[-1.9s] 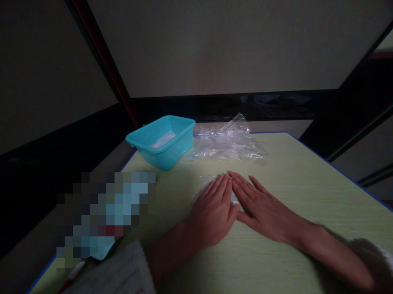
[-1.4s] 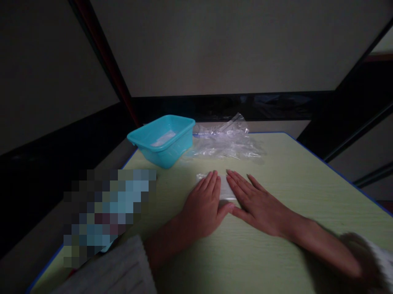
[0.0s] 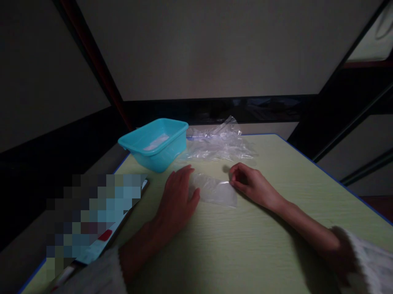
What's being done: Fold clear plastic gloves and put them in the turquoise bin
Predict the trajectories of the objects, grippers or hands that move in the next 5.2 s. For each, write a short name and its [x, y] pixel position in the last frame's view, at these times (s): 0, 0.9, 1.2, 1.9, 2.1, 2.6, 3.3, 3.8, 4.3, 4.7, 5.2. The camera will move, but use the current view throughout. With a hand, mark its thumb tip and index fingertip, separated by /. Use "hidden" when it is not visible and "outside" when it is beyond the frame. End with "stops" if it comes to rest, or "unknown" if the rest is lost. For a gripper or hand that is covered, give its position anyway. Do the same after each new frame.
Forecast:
folded clear plastic glove: [215, 190] [216, 207] [217, 207] [218, 207] [218, 205] [217, 205] [219, 206] [217, 203] [217, 199] [218, 198] [219, 204]
left hand: [194, 187]/[195, 171] [195, 190]/[202, 187] [209, 210]/[217, 219] [215, 244]/[212, 230] [213, 239]/[210, 234] [212, 239]/[212, 236] [211, 236]/[210, 235] [209, 233]/[209, 236] [208, 222]/[210, 230] [211, 221]/[210, 225] [213, 219]/[215, 225]
right hand: [231, 181]/[229, 176] [235, 222]/[236, 229] [235, 236]/[237, 245] [235, 225]/[239, 236] [239, 223]/[242, 235] [236, 228]/[233, 234] [239, 223]/[236, 231] [231, 233]/[228, 228] [229, 217]/[232, 221] [230, 216]/[232, 219] [230, 218]/[225, 219]

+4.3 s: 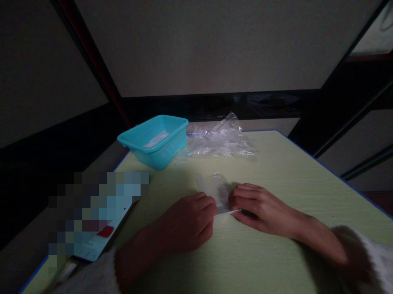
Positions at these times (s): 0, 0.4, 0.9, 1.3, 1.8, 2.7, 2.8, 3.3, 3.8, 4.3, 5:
folded clear plastic glove: [219, 195] [219, 195] [221, 200] [227, 211] [227, 235] [221, 216] [221, 216] [218, 206] [220, 198] [223, 200] [225, 210]
left hand: [210, 217]/[212, 225] [213, 217]/[212, 221] [215, 215]/[217, 221] [215, 211]/[219, 216] [218, 198]/[211, 205] [213, 183]/[208, 188] [213, 181]/[207, 187] [209, 175]/[201, 181] [209, 192]/[199, 169] [206, 197]/[210, 174] [200, 203]/[213, 208]
right hand: [231, 213]/[234, 217] [232, 211]/[234, 215] [232, 214]/[227, 215] [235, 220]/[233, 223] [235, 222]/[224, 222] [223, 185]/[226, 174] [222, 183]/[225, 174] [218, 194]/[219, 168] [221, 188]/[225, 168] [227, 194]/[222, 171] [242, 194]/[234, 205]

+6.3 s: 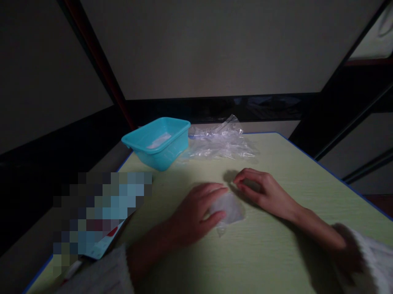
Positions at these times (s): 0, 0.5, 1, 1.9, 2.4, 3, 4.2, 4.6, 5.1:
folded clear plastic glove: [227, 209] [224, 210] [226, 215] [228, 198] [228, 195] [235, 208] [218, 182] [218, 183] [219, 180]
left hand: [224, 214]/[230, 191] [218, 226]/[217, 187] [223, 236]/[223, 190] [223, 210]/[219, 191] [221, 210]/[214, 174] [226, 212]/[233, 197] [211, 194]/[211, 170] [213, 195]/[211, 169] [191, 174]/[195, 157]
right hand: [238, 186]/[235, 188] [230, 218]/[231, 197] [230, 207]/[227, 188] [231, 184]/[236, 169] [231, 186]/[231, 166] [231, 194]/[223, 170] [233, 187]/[225, 164] [223, 190]/[218, 172] [225, 189]/[219, 170]

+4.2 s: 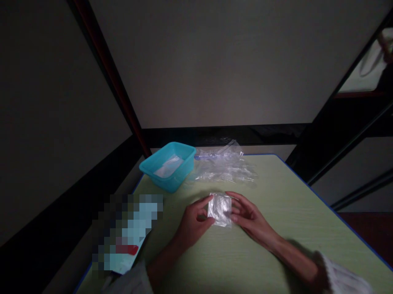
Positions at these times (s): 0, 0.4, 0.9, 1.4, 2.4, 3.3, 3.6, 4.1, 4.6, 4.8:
folded clear plastic glove: [220, 210] [220, 210] [221, 207] [212, 199] [208, 166] [198, 183] [197, 185] [198, 185] stops
turquoise plastic bin: [168, 166] [168, 166] [168, 166] [170, 164] [212, 179] [219, 181] [219, 181] stops
left hand: [214, 220]/[214, 196] [216, 221]/[214, 195] [197, 202]/[201, 189] [172, 183]/[173, 174] [192, 210]/[201, 209] [198, 211]/[204, 211] stops
right hand: [231, 218]/[226, 195] [224, 218]/[220, 200] [225, 216]/[221, 197] [218, 206]/[212, 191] [215, 170]/[208, 157] [208, 188]/[196, 179] [209, 190]/[197, 182] [210, 187]/[196, 183] [209, 190]/[197, 186] [209, 193]/[195, 184]

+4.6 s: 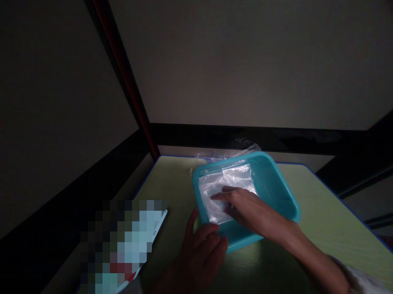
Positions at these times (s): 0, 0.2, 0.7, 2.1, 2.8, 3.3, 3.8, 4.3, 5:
turquoise plastic bin: [244, 200] [244, 200] [246, 201] [245, 203] [247, 204] [246, 203] [242, 200] [240, 198] [233, 191]
left hand: [219, 244]/[226, 244] [218, 243]/[225, 243] [219, 245]/[226, 245] [221, 245]/[227, 244] [221, 245]/[227, 244] [221, 245]/[227, 244] [218, 241]/[225, 241] [216, 239]/[224, 239] [211, 231]/[219, 231]
right hand: [229, 208]/[212, 201] [228, 211]/[210, 197] [227, 213]/[215, 204] [220, 206]/[221, 214] [228, 219]/[213, 232] [234, 222]/[219, 235] [232, 207]/[218, 207] [234, 190]/[223, 192] [237, 187]/[227, 186]

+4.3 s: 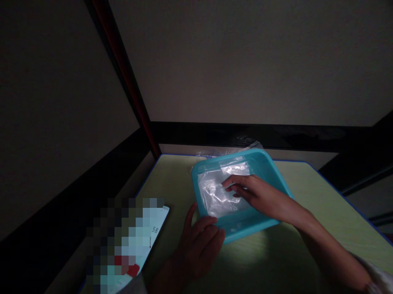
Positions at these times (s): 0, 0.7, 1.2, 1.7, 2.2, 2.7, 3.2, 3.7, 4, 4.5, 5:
folded clear plastic glove: [216, 197] [214, 191] [182, 175] [173, 173] stops
turquoise plastic bin: [240, 194] [233, 187] [192, 165] [178, 168] [176, 172] stops
unfolded clear plastic glove: hidden hidden hidden [236, 173] [244, 174] [231, 232] [238, 271] [248, 281] [252, 275] [251, 274] [251, 270]
left hand: [216, 235]/[224, 235] [211, 227]/[219, 227] [186, 198]/[192, 199] [181, 188]/[183, 186] [195, 198]/[197, 187] [203, 193]/[215, 204] [236, 240]/[227, 216] [246, 253]/[233, 245] unknown
right hand: [234, 188]/[223, 189] [238, 184]/[227, 184] [254, 166]/[242, 167] [241, 183]/[235, 182] [263, 157]/[261, 162] [266, 271]/[258, 273] [265, 276]/[266, 286] [261, 234]/[258, 209] [269, 224]/[271, 229] [269, 222]/[271, 227] [272, 221]/[277, 230]

